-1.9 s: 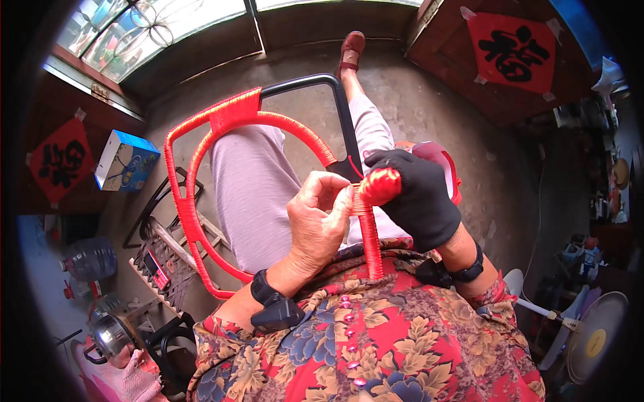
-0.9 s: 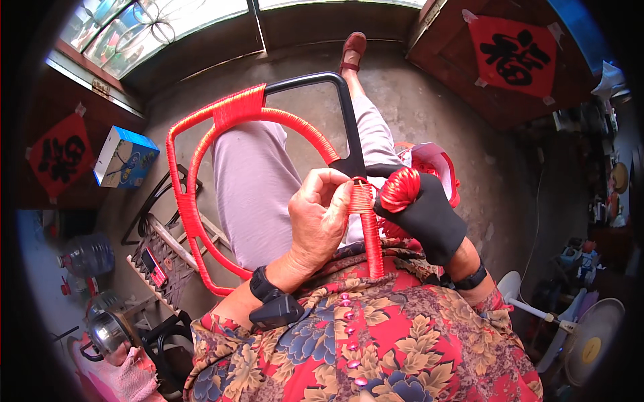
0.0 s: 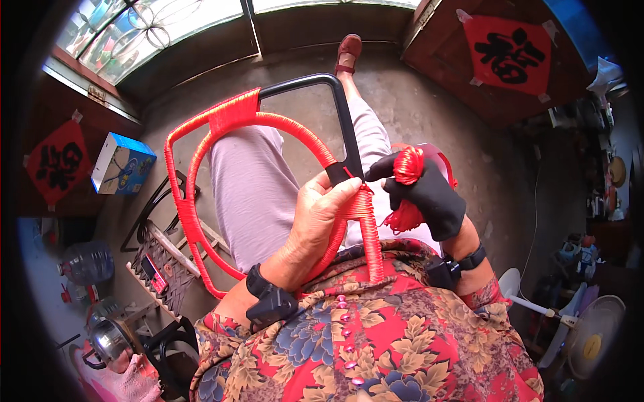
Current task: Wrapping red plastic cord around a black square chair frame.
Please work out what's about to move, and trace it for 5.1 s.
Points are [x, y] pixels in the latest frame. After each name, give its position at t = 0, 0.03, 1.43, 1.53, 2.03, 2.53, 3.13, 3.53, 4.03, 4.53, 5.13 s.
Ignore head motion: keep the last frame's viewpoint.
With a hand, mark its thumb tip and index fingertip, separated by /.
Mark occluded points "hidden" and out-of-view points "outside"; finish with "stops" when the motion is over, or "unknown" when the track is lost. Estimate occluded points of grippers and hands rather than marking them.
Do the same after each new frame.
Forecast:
black chair frame partly wrapped in red cord: [282, 123] [283, 123] [291, 131] [291, 135] [290, 135] [292, 139] [293, 138] [277, 149] [296, 141] [283, 135] [286, 140]
bundle of red plastic cord: [406, 183] [405, 183] [401, 187] [395, 194] [466, 195] [409, 226] [429, 205] [462, 204] [471, 177] [318, 154] [339, 154]
left hand: [354, 180]/[354, 172] [355, 180]/[355, 174] [366, 194]/[366, 198] [364, 196]/[366, 202] [356, 188]/[353, 200] [364, 195]/[361, 200] [362, 196]/[355, 199] [336, 194]/[328, 198] [335, 181]/[335, 180] [306, 191]/[302, 172] [312, 184]/[335, 180]
right hand: [387, 185]/[376, 173] [386, 187]/[376, 175] [381, 186]/[384, 194] [377, 197]/[380, 202] [459, 181]/[458, 172] [391, 235]/[387, 212] [422, 194]/[412, 181] [482, 185]/[472, 183] [470, 175]/[474, 162] [375, 168]/[378, 149] [362, 177]/[359, 153]

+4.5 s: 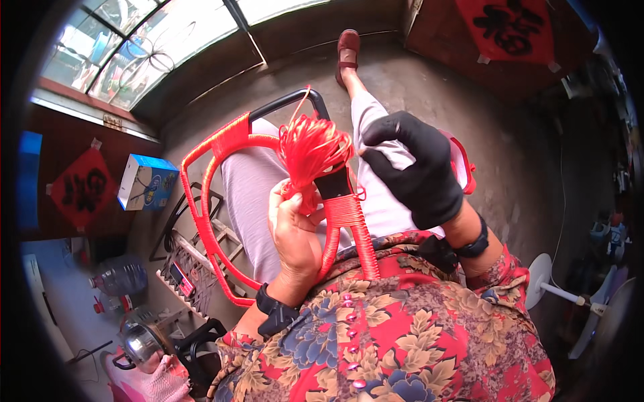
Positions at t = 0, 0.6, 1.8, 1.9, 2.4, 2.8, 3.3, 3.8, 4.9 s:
black chair frame partly wrapped in red cord: [274, 143] [279, 147] [272, 142] [277, 141] [290, 144] [287, 143] stops
bundle of red plastic cord: [310, 156] [334, 152] [391, 129] [421, 165] [438, 195] [401, 175] [415, 209] [497, 164] [362, 180]
left hand: [300, 193]/[298, 174] [309, 185]/[331, 178] [356, 194]/[359, 198] [353, 192]/[356, 195] [354, 193]/[357, 196] [357, 189]/[366, 200] [345, 194]/[363, 200] [351, 190]/[364, 201] [359, 196]/[366, 199]
right hand: [362, 163]/[360, 144] [359, 173]/[354, 149] [382, 106]/[372, 88] [407, 146]/[403, 125] [420, 187]/[415, 173] [375, 178]/[370, 159] [395, 213]/[395, 199] [490, 153]/[495, 143] [357, 181]/[351, 171]

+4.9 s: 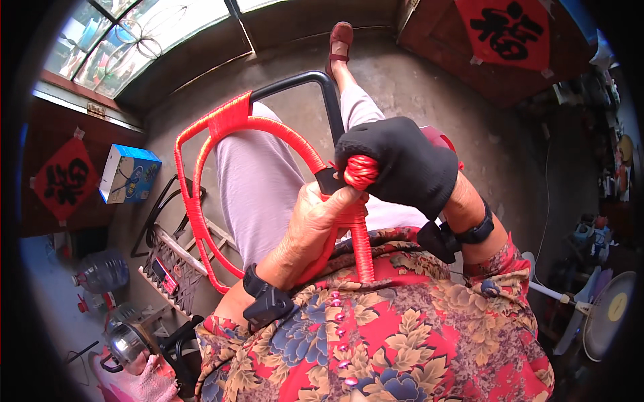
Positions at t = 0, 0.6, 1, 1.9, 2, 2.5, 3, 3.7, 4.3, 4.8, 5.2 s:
black chair frame partly wrapped in red cord: [279, 130] [279, 132] [280, 132] [280, 129] [279, 128] [276, 133] [260, 136] [279, 123] [268, 124] [271, 126] [272, 127]
bundle of red plastic cord: [360, 174] [427, 202] [442, 207] [438, 240] [431, 251] [440, 225] [508, 198] [367, 220] [296, 195] [437, 144] [454, 168]
left hand: [356, 190]/[362, 194] [352, 176]/[359, 188] [358, 184]/[361, 191] [359, 179]/[364, 190] [358, 176]/[363, 187] [356, 181]/[355, 192] [324, 172]/[325, 183] [306, 169]/[318, 161] [312, 193]/[289, 179] [321, 181]/[304, 163] [327, 179]/[327, 174]
right hand: [355, 175]/[350, 164] [406, 192]/[408, 193] [450, 182]/[441, 192] [410, 239]/[423, 237] [397, 246]/[413, 249] [442, 193]/[442, 197] [523, 188]/[514, 186] [352, 227]/[341, 177] [390, 153]/[385, 122] [420, 158]/[439, 94] [456, 176]/[459, 145]

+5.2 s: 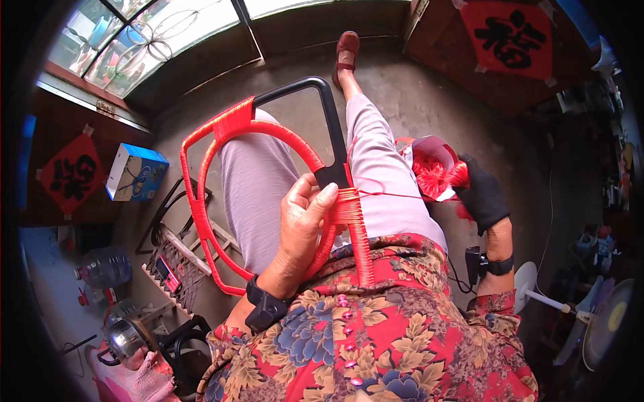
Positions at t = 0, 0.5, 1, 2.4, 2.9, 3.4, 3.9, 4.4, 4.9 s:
bundle of red plastic cord: [456, 178] [438, 196] [418, 199] [435, 207] [434, 203] [442, 197] [316, 155] [303, 178] [509, 185]
left hand: [332, 185]/[331, 180] [334, 198]/[338, 170] [347, 205]/[346, 174] [338, 185]/[356, 190] [360, 201]/[361, 194] [331, 181]/[344, 184] [301, 186]/[300, 167] [318, 193]/[324, 180] [337, 192]/[345, 182]
right hand: [458, 186]/[461, 155] [430, 181]/[421, 167] [435, 159]/[423, 172] [443, 173]/[442, 187] [441, 171]/[439, 181] [438, 167]/[437, 165] [358, 177]/[349, 153] [343, 202]/[334, 181] [510, 191]/[507, 178]

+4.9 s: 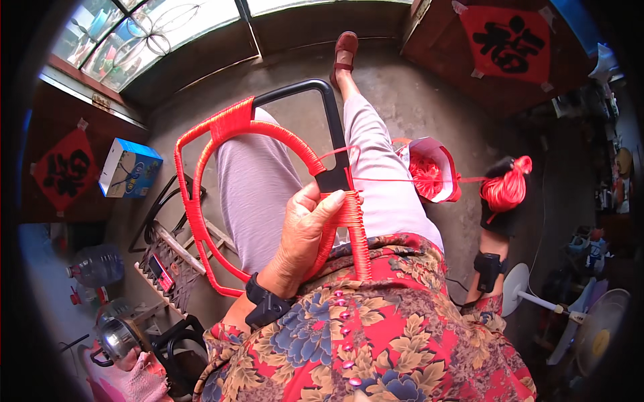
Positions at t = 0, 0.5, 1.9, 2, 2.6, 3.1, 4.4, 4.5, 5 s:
bundle of red plastic cord: [505, 187] [382, 183] [394, 204] [402, 202] [389, 188] [515, 205] [401, 178] [395, 176] [421, 185]
left hand: [338, 191]/[345, 182] [338, 195]/[344, 181] [346, 190]/[344, 181] [346, 189]/[343, 181] [342, 191]/[349, 189] [330, 182]/[341, 187] [316, 186]/[300, 168] [318, 183]/[308, 169] [328, 187]/[326, 180]
right hand: [506, 192]/[503, 180] [368, 165]/[353, 158] [355, 209]/[361, 204] [362, 207]/[367, 205] [365, 184]/[367, 190] [531, 184]/[524, 175] [398, 176]/[394, 160] [405, 184]/[399, 170] [405, 183]/[396, 166]

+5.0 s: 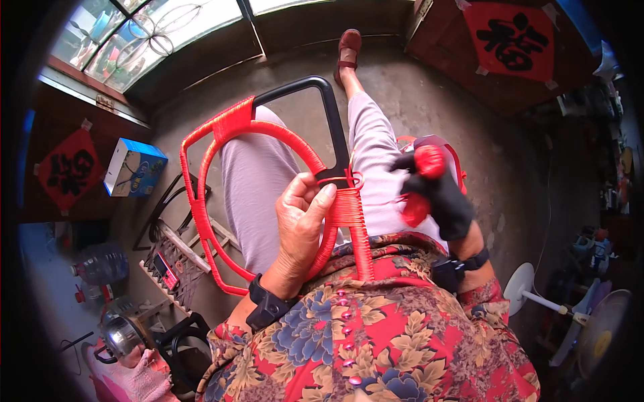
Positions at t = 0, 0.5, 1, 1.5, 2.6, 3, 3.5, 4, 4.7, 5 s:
black chair frame partly wrapped in red cord: [282, 134] [279, 134] [277, 134] [276, 135] [277, 133] [279, 136] [284, 135] [285, 142] [279, 133] [267, 135]
bundle of red plastic cord: [423, 183] [382, 178] [410, 191] [379, 175] [404, 198] [415, 190] [394, 194] [381, 199] [435, 200] [414, 250]
right hand: [407, 182]/[398, 164] [356, 177]/[355, 175] [386, 193]/[387, 190] [359, 180]/[364, 169] [387, 197]/[380, 199] [430, 147]/[423, 161] [366, 197]/[370, 178] [361, 205]/[364, 192] [440, 180]/[429, 175] [423, 253]/[417, 235]

